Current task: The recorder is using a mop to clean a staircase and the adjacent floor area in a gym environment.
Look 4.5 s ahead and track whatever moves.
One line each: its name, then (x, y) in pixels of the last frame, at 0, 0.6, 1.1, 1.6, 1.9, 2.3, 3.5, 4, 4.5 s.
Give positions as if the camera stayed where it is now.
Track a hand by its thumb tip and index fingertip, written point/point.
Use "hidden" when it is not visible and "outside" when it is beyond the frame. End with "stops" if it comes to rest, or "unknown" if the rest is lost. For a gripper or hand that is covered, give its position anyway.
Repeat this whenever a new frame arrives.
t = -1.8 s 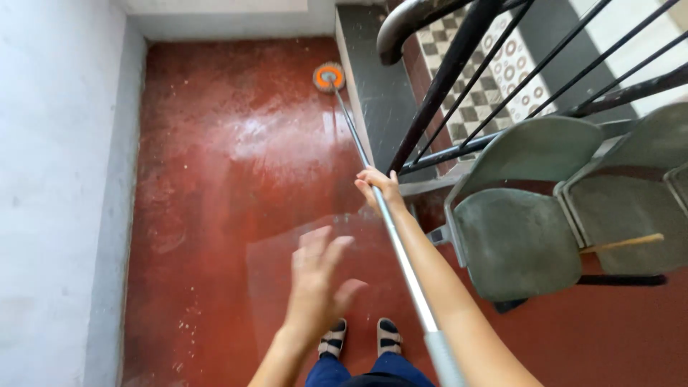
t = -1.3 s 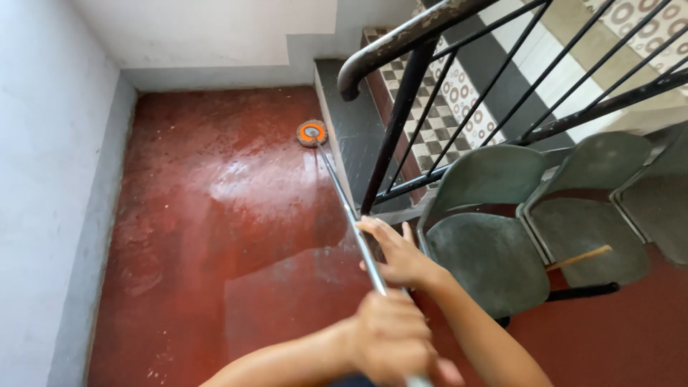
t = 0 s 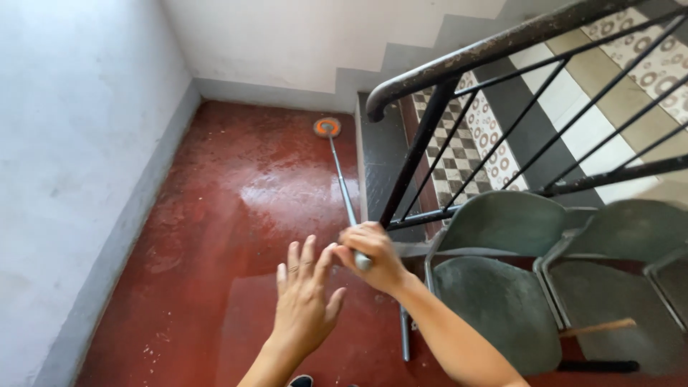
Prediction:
mop with orange head and metal pole: (343, 187) (418, 259) (352, 190) (408, 254) (369, 205) (352, 192) (194, 143) (200, 130) (212, 114)
left hand: (343, 293)/(329, 247) (376, 292)/(373, 262) (350, 305)/(349, 291) (378, 308)/(391, 296) (374, 312)/(383, 305) (369, 317)/(380, 297) (239, 219)/(243, 197) (206, 219)/(209, 201) (225, 208)/(229, 195)
right hand: (339, 255)/(346, 255) outside (351, 260)/(362, 256) outside (383, 264)/(398, 265) (364, 268)/(378, 264) (244, 253)/(273, 263) (202, 215)/(222, 216) (229, 176)/(250, 183)

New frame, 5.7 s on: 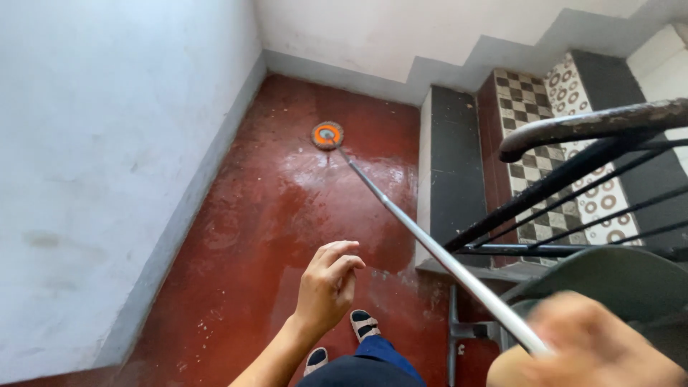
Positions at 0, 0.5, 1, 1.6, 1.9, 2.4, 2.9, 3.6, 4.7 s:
mop with orange head and metal pole: (386, 201) (348, 160) (370, 166) (357, 169) (356, 147) (336, 176) (318, 161) (458, 353) outside
left hand: (350, 273)/(360, 268) (352, 268)/(360, 264) (346, 266)/(354, 262) (336, 268)/(345, 265) (335, 267)/(344, 263) (315, 279)/(323, 277) (296, 301)/(305, 297) (395, 303)/(398, 264) outside
right hand: (530, 310)/(556, 321) (362, 241)/(368, 247) (562, 315)/(528, 291) (541, 301)/(525, 329) (470, 214)/(457, 221) (442, 294)/(429, 278) (338, 222)/(346, 228) outside outside

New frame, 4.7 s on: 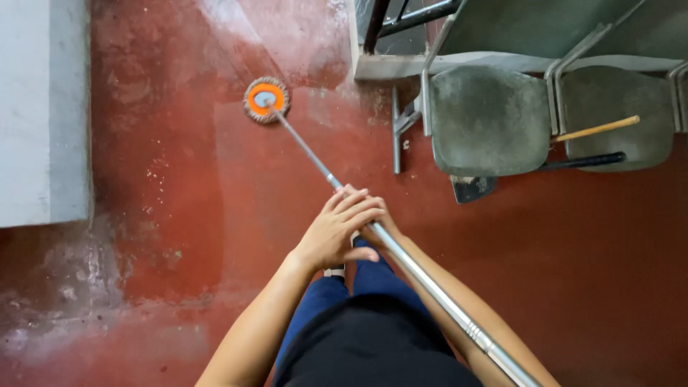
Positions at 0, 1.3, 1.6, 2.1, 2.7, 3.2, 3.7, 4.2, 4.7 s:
mop with orange head and metal pole: (337, 185) (402, 205) (316, 235) (348, 233) (485, 224) (456, 194) (302, 292) (396, 271) (486, 258)
left hand: (381, 258)/(386, 210) (411, 228)/(411, 222) (332, 237)/(327, 235) (356, 235)/(360, 224) (475, 232)/(479, 239) (448, 212)/(452, 211) (317, 286)/(317, 284) (408, 278)/(411, 276) (478, 265)/(483, 263)
right hand: (332, 229)/(332, 224) (427, 256)/(424, 268) (332, 284)/(341, 286) (369, 286)/(384, 292) (521, 285)/(538, 302) (495, 258)/(505, 267) (339, 372)/(354, 362) (434, 362)/(449, 372) (556, 321)/(545, 342)

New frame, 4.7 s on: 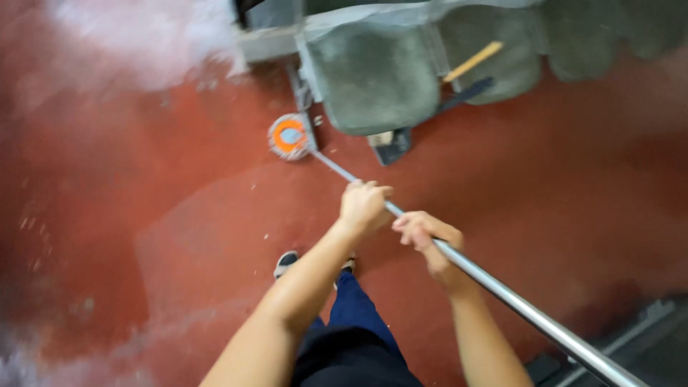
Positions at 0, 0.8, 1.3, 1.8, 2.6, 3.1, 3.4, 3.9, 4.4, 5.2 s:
mop with orange head and metal pole: (371, 193) (471, 282) (586, 264) (683, 210) outside outside outside outside outside outside
left hand: (381, 206)/(384, 202) (441, 280)/(435, 280) (550, 257)/(543, 257) (622, 208)/(612, 213) outside outside outside outside outside outside
right hand: (417, 228)/(416, 252) (537, 309)/(537, 319) (667, 274)/(645, 282) outside outside outside outside outside outside outside

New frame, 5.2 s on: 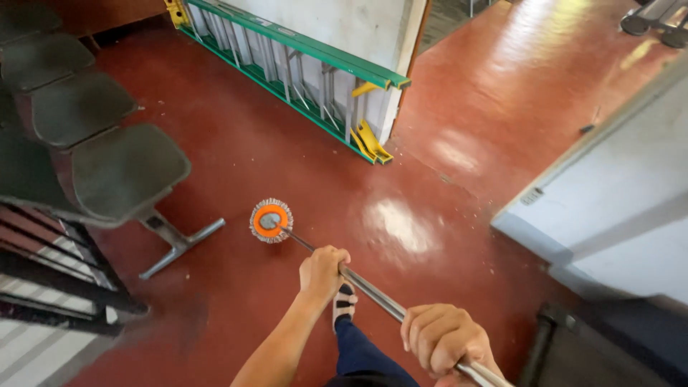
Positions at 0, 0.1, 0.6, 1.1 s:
mop with orange head and metal pole: (346, 272) (338, 243) (293, 127) (247, 64)
left hand: (338, 266)/(344, 266) (331, 243)/(337, 243) (298, 148)/(300, 150) (260, 99)/(265, 97)
right hand: (437, 382)/(445, 376) (414, 316)/(424, 315) (320, 118)/(345, 133) (235, 29)/(260, 52)

